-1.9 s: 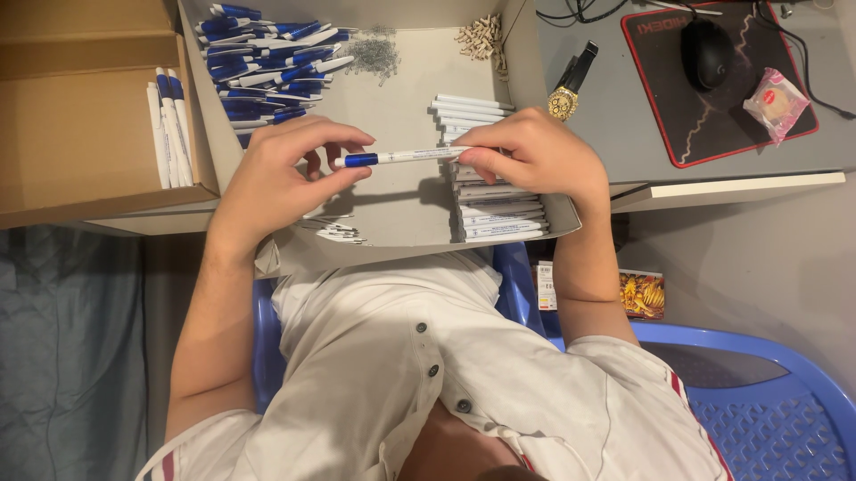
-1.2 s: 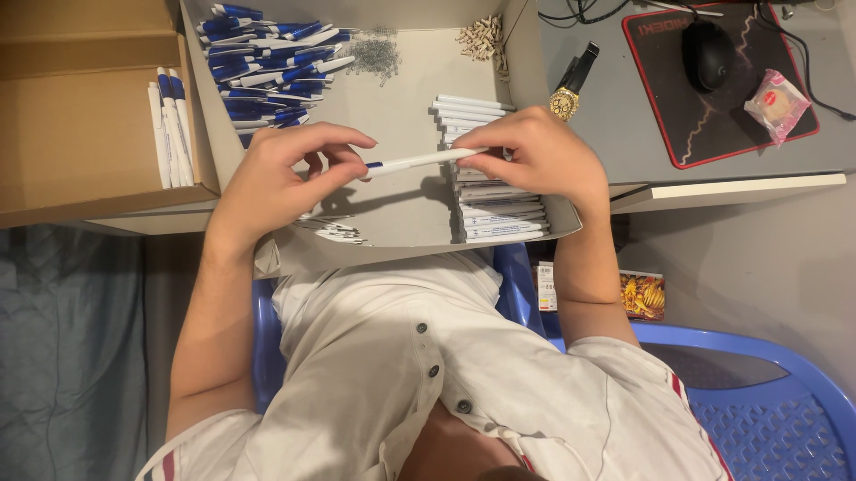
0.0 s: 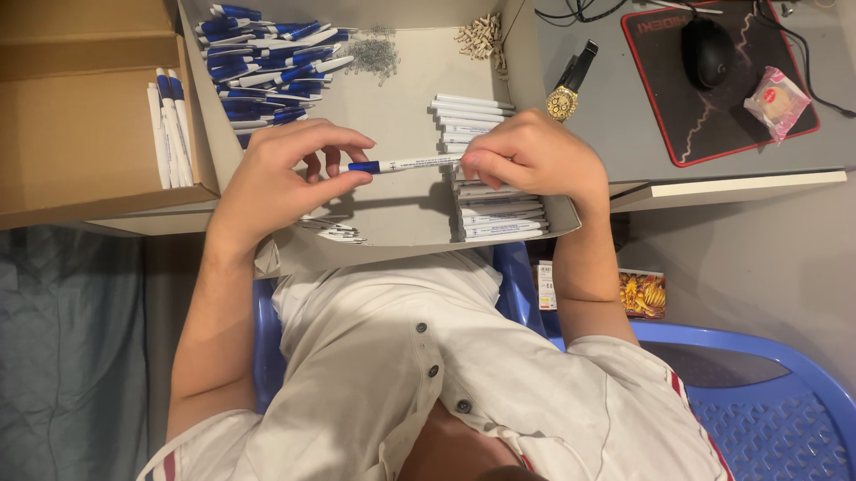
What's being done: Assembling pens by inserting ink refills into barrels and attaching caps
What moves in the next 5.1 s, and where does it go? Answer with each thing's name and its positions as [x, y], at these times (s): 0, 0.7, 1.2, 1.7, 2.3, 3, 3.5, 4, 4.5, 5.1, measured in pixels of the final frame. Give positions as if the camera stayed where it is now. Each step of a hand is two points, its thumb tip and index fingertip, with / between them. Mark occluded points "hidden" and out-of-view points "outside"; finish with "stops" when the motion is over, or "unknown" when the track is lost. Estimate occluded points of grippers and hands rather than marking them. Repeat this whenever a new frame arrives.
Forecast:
assembled blue and white pen: [411, 163] [412, 158] [411, 161] hidden [118, 99] [173, 133] [219, 105] stops
thin white ink refill: hidden hidden hidden hidden hidden hidden hidden hidden [341, 237] [363, 211]
left hand: [365, 175]/[373, 148] [363, 167]/[375, 145] [365, 171]/[366, 140] [166, 76]/[135, 48] [63, 21]/[64, 43] [152, 80]/[137, 71] [118, 31]/[104, 38] [344, 207]/[339, 202] [335, 238]/[328, 232] [352, 215]/[343, 214]
right hand: [463, 156]/[482, 182] [463, 158]/[459, 163] [462, 164]/[471, 176] [473, 164]/[468, 165] [473, 188]/[470, 183] [474, 185]/[482, 190] [484, 191]/[496, 191] [479, 200]/[487, 203] stops

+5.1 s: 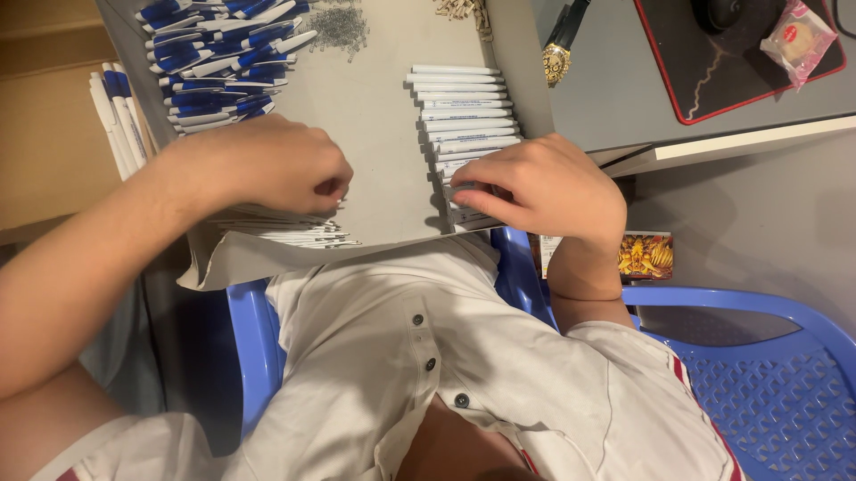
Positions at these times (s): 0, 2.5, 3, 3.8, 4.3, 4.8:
right hand: [461, 189]/[464, 190] [451, 167]/[450, 163] [452, 166]/[450, 161] [450, 157]/[447, 146] [451, 167]/[469, 164] [454, 157]/[470, 169]

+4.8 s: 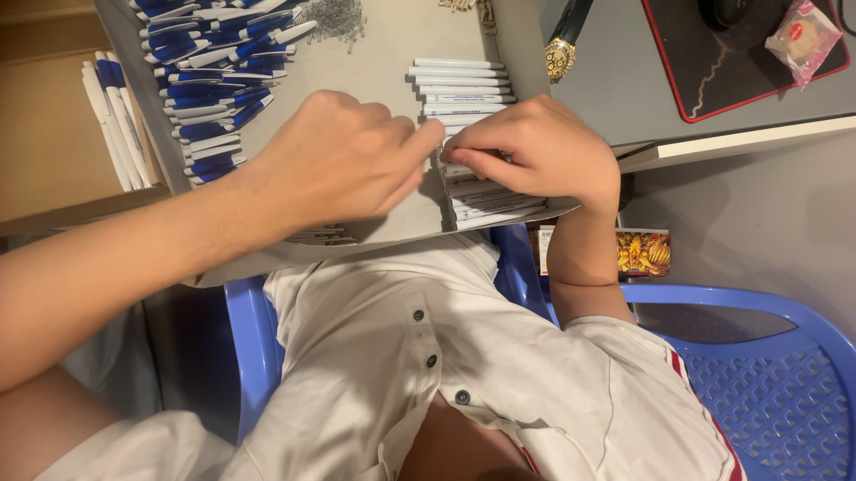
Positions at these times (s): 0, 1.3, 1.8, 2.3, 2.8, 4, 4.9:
thin white ink refill: hidden [426, 153] [420, 148] [429, 156] hidden hidden [421, 17]
left hand: [417, 152]/[402, 146] [407, 155]/[387, 156] [400, 150]/[378, 155] [435, 166]/[395, 155] [415, 144]/[394, 138] [404, 37]/[390, 30] [396, 57]/[399, 47]
right hand: [457, 153]/[473, 165] [460, 150]/[442, 160] [460, 150]/[441, 159] [459, 153]/[465, 169] [455, 159]/[467, 166] [460, 220]/[451, 194] [460, 216]/[451, 193]

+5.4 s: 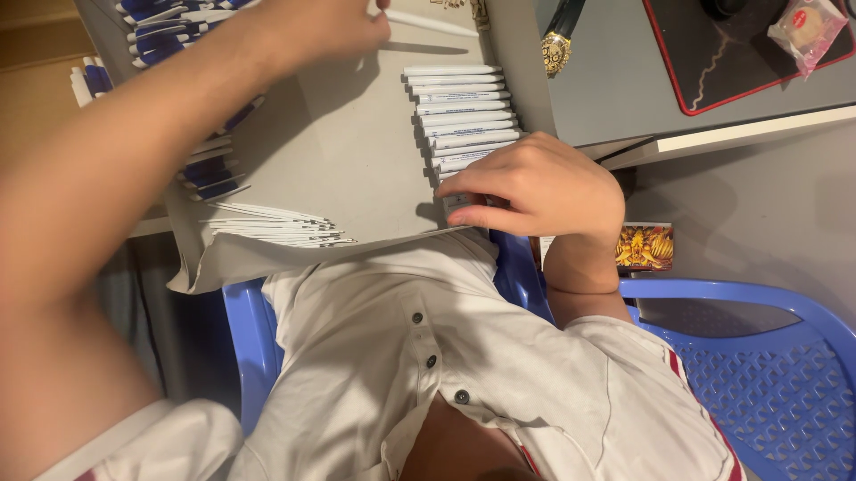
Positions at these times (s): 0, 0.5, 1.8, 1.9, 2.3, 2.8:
thin white ink refill: hidden hidden [283, 82] [291, 85] [307, 93] [319, 106]
small metal spring: hidden hidden [294, 78] [303, 83] [319, 90] hidden
white pen barrel: [431, 24] hidden [396, 107] [399, 100] [400, 98] [394, 105]
right hand: [454, 216]/[445, 192] [479, 166]/[462, 149] [471, 97]/[460, 110] [476, 93]/[463, 118] [480, 89]/[467, 123] [470, 96]/[456, 108]

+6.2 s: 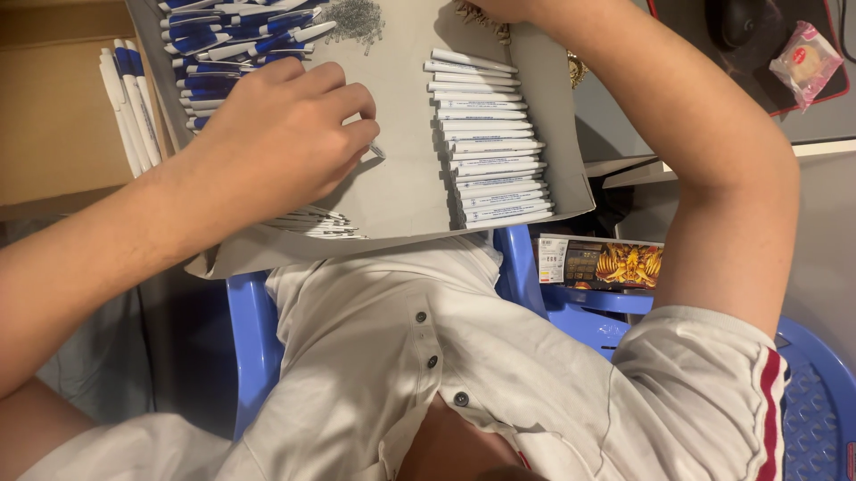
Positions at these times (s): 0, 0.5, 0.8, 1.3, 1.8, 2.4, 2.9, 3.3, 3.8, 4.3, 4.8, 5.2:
white pen barrel: [373, 151] [374, 152] [373, 152] [376, 153] [378, 145] [384, 136] [384, 134] [388, 135] [387, 139] [394, 140] [397, 144] [414, 116]
small beige plastic insert: hidden hidden hidden hidden hidden [392, 126] [390, 124] hidden hidden hidden [404, 139] [412, 106]
blue pen cap with white clip: hidden hidden hidden hidden hidden hidden hidden hidden hidden hidden [289, 100] [313, 91]
left hand: [350, 136]/[344, 138] [368, 143]/[350, 139] [369, 144]/[346, 140] [373, 143]/[351, 139] [381, 142]/[372, 139] [388, 139]/[381, 129] [385, 138]/[374, 133] [379, 146]/[378, 122] [258, 65]/[254, 53] [257, 106]/[237, 103] [283, 101]/[275, 98] [314, 97]/[301, 85]

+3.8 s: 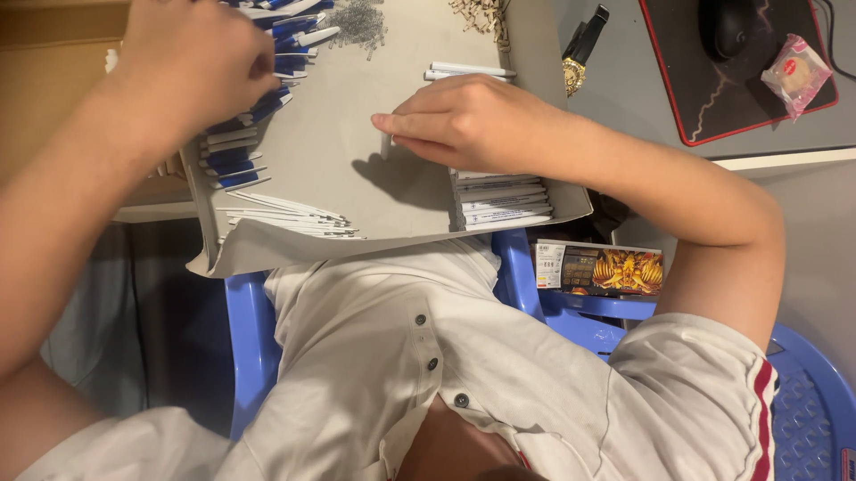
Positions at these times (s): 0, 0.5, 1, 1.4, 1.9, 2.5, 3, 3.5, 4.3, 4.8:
white pen barrel: [387, 143] [394, 144] [396, 148] [414, 120] [413, 113] [408, 119] [403, 124] [403, 126] stops
small beige plastic insert: hidden hidden [403, 143] [411, 110] [390, 112] [387, 119] hidden hidden hidden hidden
blue pen cap with white clip: hidden hidden [290, 103] [315, 95] [348, 111] [359, 119] [366, 122] [367, 125] stops
left hand: [260, 69]/[257, 58] [259, 109]/[239, 106] [285, 105]/[276, 101] [315, 101]/[303, 89] [344, 104]/[324, 99] [357, 114]/[338, 105] [361, 112]/[344, 108] [362, 116]/[346, 109] [362, 119]/[346, 112] [364, 124]/[346, 116]
right hand: [402, 136]/[376, 118] [401, 139]/[400, 134] [403, 156]/[390, 145] [413, 126]/[403, 127] [420, 122]/[405, 108] [415, 125]/[402, 113] [411, 130]/[391, 112] [413, 134]/[380, 110] stops

